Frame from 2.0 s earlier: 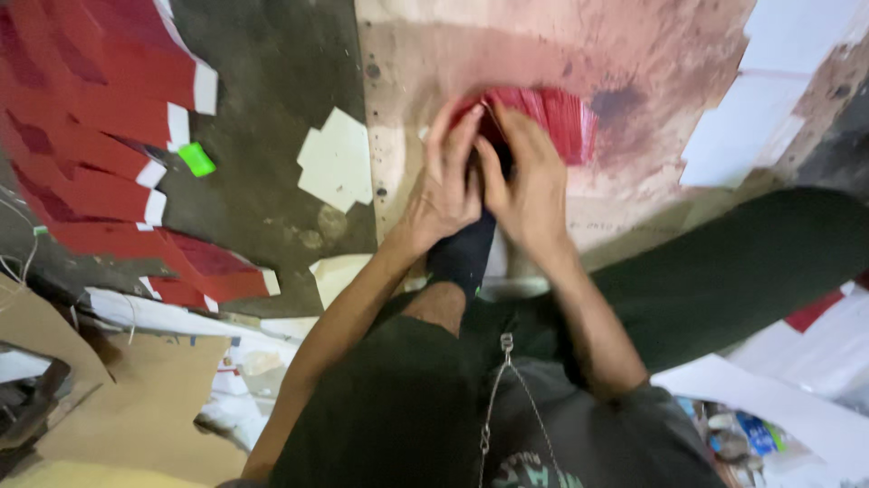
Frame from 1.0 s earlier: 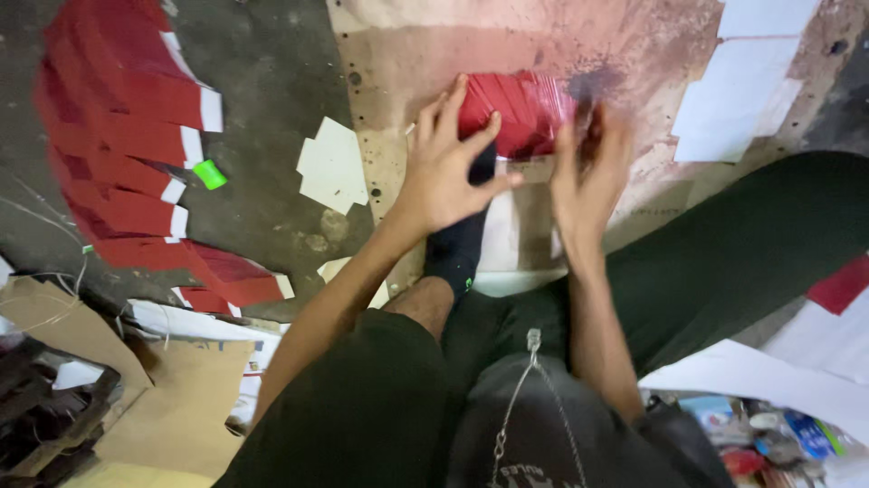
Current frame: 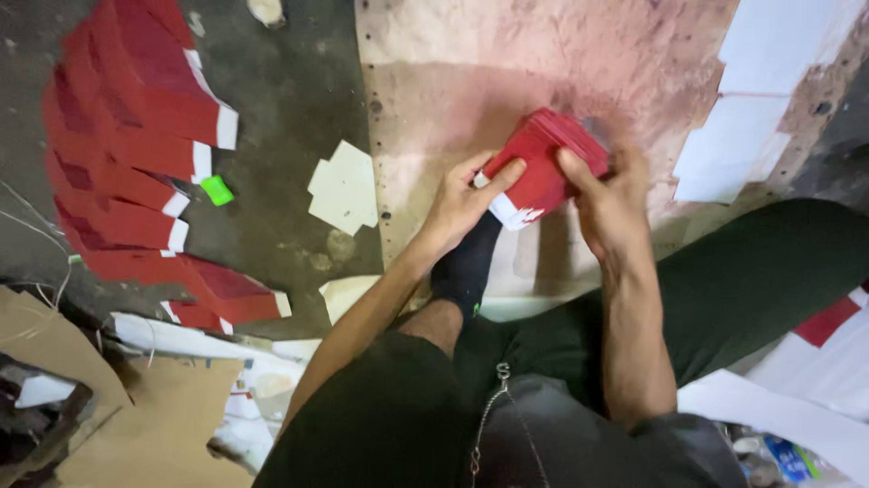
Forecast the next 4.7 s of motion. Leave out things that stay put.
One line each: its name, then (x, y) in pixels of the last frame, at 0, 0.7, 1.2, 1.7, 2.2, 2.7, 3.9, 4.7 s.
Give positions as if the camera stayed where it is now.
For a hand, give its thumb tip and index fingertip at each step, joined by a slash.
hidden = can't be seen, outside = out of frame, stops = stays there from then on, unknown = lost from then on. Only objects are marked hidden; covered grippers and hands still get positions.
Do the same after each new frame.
stack of red box blanks with white tabs: (539, 165) (495, 159) (539, 120) (529, 155) (527, 147) (520, 142) (534, 144) (534, 118)
left hand: (516, 160)/(520, 140) (511, 177)/(519, 153) (494, 170)/(530, 97) (539, 185)/(509, 96) (507, 144)/(507, 115) (514, 166)/(500, 117) (502, 161)/(516, 149) (502, 167)/(528, 95)
right hand: (556, 154)/(600, 104) (567, 134)/(565, 106) (466, 233)/(522, 149) (589, 146)/(588, 78) (516, 189)/(574, 109) (528, 169)/(570, 91) (536, 145)/(573, 95) (473, 234)/(532, 142)

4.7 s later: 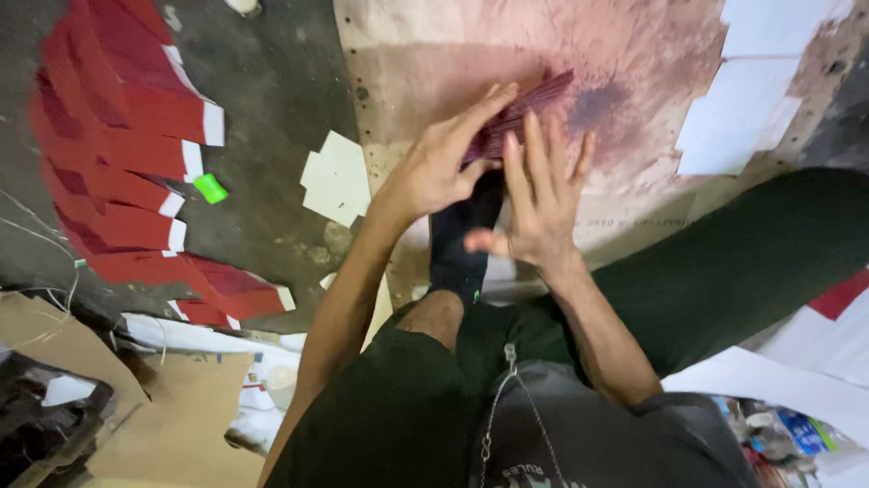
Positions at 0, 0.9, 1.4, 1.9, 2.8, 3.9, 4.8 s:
stack of red box blanks with white tabs: (519, 115) (483, 142) (541, 176) (502, 89) (349, 227) (262, 263) (267, 258)
left hand: (489, 165)/(510, 92) (473, 134)/(477, 109) (529, 190)/(526, 158) (497, 102)/(472, 75) (354, 229)/(363, 214) (271, 318)/(242, 325) (292, 260)/(273, 259)
right hand: (463, 232)/(518, 139) (495, 169)/(523, 104) (621, 104)/(577, 126) (435, 206)/(488, 123) (339, 221)/(313, 196) (270, 276)/(242, 224) unknown

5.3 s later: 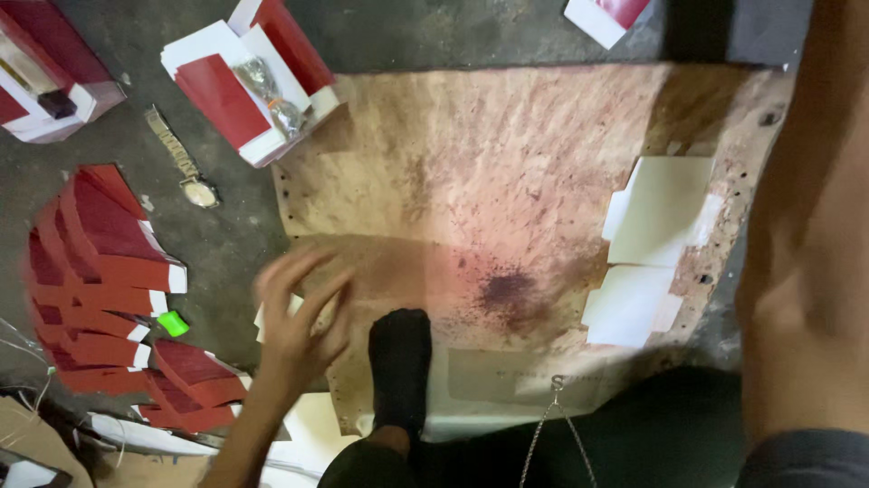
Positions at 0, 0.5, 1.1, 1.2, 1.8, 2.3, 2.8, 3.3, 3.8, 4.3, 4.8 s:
stack of red box blanks with white tabs: hidden (635, 76) (440, 317) (452, 321) (459, 332) (428, 335) (449, 332) (438, 300) (422, 291) (440, 302) (438, 348)
left hand: (348, 296)/(350, 271) (597, 91)/(605, 27) (427, 312)/(411, 299) (430, 326)/(407, 305) (446, 332)/(456, 308) (443, 330)/(452, 304) (424, 353)/(442, 320) (423, 321)/(428, 277) (432, 314)/(416, 270) (433, 309)/(428, 289) (432, 349)/(426, 325)

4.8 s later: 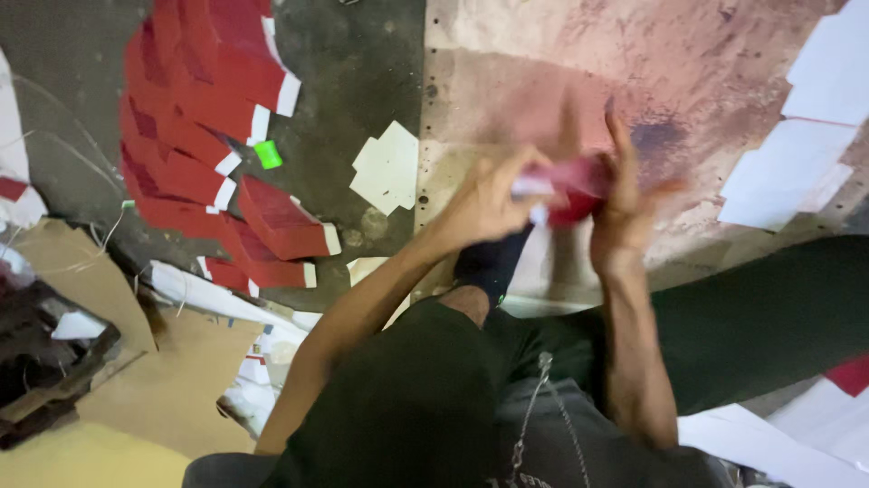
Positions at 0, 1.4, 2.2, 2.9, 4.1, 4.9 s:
stack of red box blanks with white tabs: (568, 190) (563, 134) (567, 126) (565, 130) (561, 143) (579, 150)
left hand: (555, 193)/(553, 162) (547, 159)/(556, 112) (548, 144)/(550, 106) (545, 149)/(548, 113) (542, 163)/(549, 115) (556, 159)/(560, 128)
right hand: (670, 204)/(606, 139) (567, 189)/(596, 147) (567, 174)/(585, 147) (568, 171)/(589, 149) (557, 172)/(642, 126) (587, 160)/(683, 121)

